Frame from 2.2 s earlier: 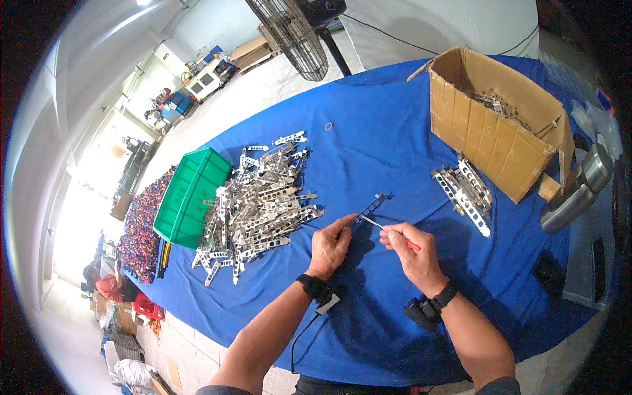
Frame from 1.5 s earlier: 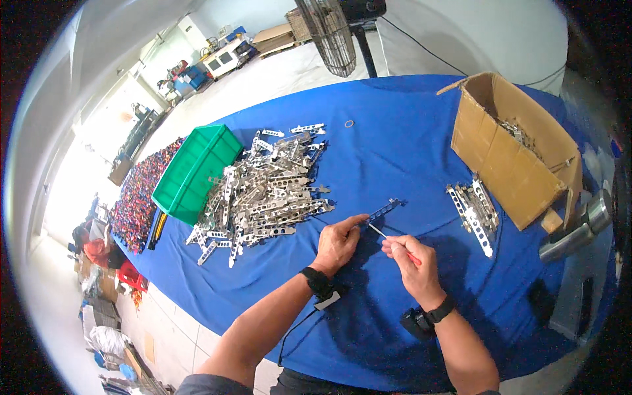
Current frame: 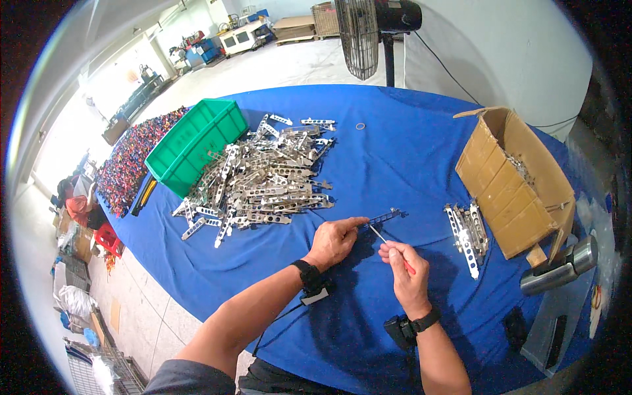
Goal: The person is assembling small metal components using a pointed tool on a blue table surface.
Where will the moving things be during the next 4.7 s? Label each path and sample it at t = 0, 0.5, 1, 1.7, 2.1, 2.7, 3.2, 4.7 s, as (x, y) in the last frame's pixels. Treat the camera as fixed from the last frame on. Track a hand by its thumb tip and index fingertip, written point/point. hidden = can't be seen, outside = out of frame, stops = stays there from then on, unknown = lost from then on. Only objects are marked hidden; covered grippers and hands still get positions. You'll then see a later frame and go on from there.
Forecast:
thin metal file with red handle: (391, 248) (389, 250) (393, 248) (446, 249) (479, 248) (424, 233) (420, 234) (411, 237)
perforated metal strip: (381, 218) (381, 218) (381, 219) (412, 233) (453, 242) stops
perforated metal strip: hidden hidden hidden (263, 218) (263, 218) (263, 218) (267, 219) (371, 222)
left hand: (354, 230)/(363, 220) (354, 230)/(364, 221) (355, 230)/(364, 220) (365, 235)/(369, 227) (367, 236)/(369, 230) (367, 236)/(369, 227) (275, 226)/(277, 219) (344, 225)/(343, 214)
right hand: (392, 249)/(385, 246) (393, 250)/(385, 248) (394, 249)/(387, 246) (464, 235)/(452, 249) (492, 227)/(478, 244) (455, 227)/(441, 233) (441, 228)/(427, 234) (424, 230)/(410, 236)

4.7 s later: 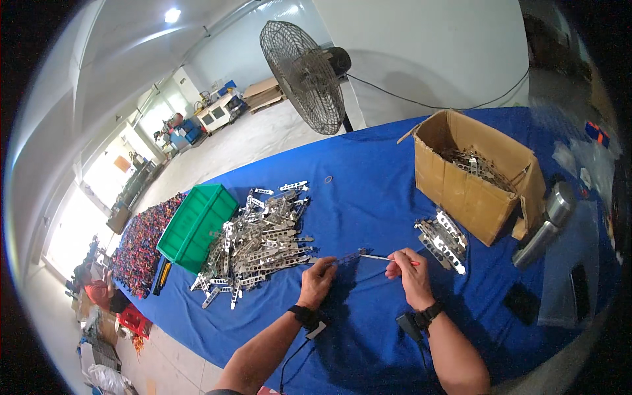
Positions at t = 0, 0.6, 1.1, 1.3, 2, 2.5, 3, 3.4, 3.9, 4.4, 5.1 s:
left hand: (335, 267)/(333, 258) (341, 268)/(345, 258) stops

